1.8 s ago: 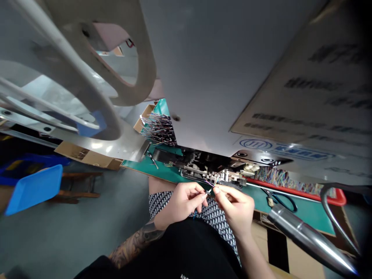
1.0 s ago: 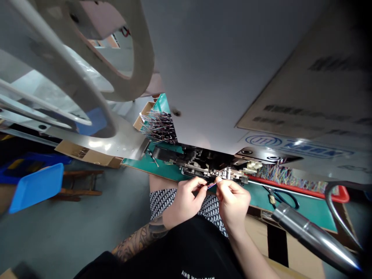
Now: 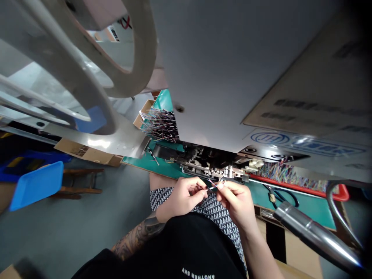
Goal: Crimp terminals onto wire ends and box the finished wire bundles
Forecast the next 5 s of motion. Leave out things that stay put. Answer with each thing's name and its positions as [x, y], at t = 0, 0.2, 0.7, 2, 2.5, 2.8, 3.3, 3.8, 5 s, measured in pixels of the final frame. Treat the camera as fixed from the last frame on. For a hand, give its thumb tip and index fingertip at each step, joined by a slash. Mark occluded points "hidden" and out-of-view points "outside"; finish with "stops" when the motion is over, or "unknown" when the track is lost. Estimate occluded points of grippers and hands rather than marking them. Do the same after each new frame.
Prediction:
short black cable with colored wire ends: [210, 189] [209, 189] [211, 188] [207, 190] [211, 184] [210, 183] [211, 186] [210, 181] [211, 182]
left hand: [206, 192]/[207, 194] [205, 193]/[205, 195] [210, 191]/[208, 192] [204, 190]/[203, 194] [206, 186]/[206, 188] [207, 186]/[207, 188] [208, 188]/[206, 189] [205, 184]/[206, 186] [205, 183]/[207, 187]
right hand: [216, 183]/[217, 196] [216, 186]/[216, 192] [221, 182]/[219, 187] [213, 185]/[211, 192] [219, 178]/[213, 181] [219, 177]/[214, 180] [218, 181]/[214, 184] [217, 175]/[213, 181] [219, 176]/[216, 183]

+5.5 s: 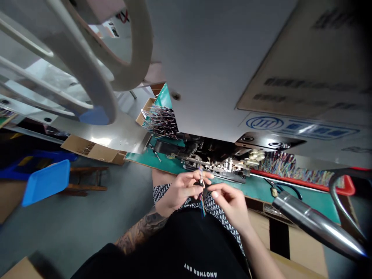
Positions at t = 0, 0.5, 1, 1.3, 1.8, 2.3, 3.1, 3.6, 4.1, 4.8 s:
short black cable with colored wire ends: [202, 194] [200, 190] [201, 188] [197, 186] [200, 190] [212, 199] hidden hidden hidden hidden
short black cable with colored wire ends: [156, 153] [156, 153] [156, 153] [156, 153] [156, 153] [156, 153] [155, 152] [154, 152] [176, 180] [208, 180]
left hand: [208, 190]/[208, 188] [205, 194]/[203, 193] [207, 195]/[203, 193] [203, 191]/[198, 189] [211, 197]/[198, 191] [220, 212]/[212, 198] [176, 182]/[175, 179] [151, 152]/[150, 152] [180, 182]/[179, 183] [204, 182]/[207, 182]
right hand: [215, 190]/[212, 187] [204, 199]/[202, 199] [207, 196]/[205, 195] [209, 195]/[207, 196] [204, 200]/[207, 203] [215, 208]/[218, 211] [307, 159]/[313, 154] unknown

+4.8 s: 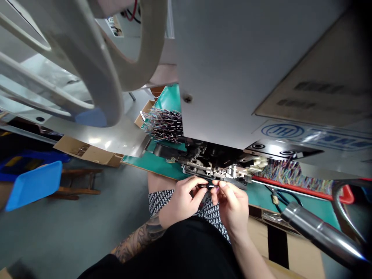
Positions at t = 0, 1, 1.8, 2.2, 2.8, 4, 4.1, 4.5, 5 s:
right hand: [220, 181]/[213, 183] [218, 176]/[216, 191] [222, 179]/[217, 183] [220, 175]/[216, 182] [215, 181]/[212, 190] [219, 175]/[217, 187] [219, 175]/[217, 187] [212, 184]/[215, 195] [218, 183]/[217, 189]

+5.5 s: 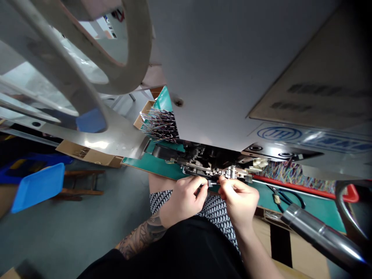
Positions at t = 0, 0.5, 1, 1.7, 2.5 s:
short black cable with colored wire ends: [212, 184] [212, 182] [211, 185] [212, 181] [205, 194]
left hand: [205, 184]/[208, 188] [204, 183]/[208, 185] [204, 187]/[205, 189] [206, 184]/[208, 187] [206, 196]/[200, 195]
right hand: [220, 176]/[219, 191] [220, 174]/[219, 190] [222, 183]/[218, 181] [220, 176]/[218, 186] [202, 225]/[203, 198]

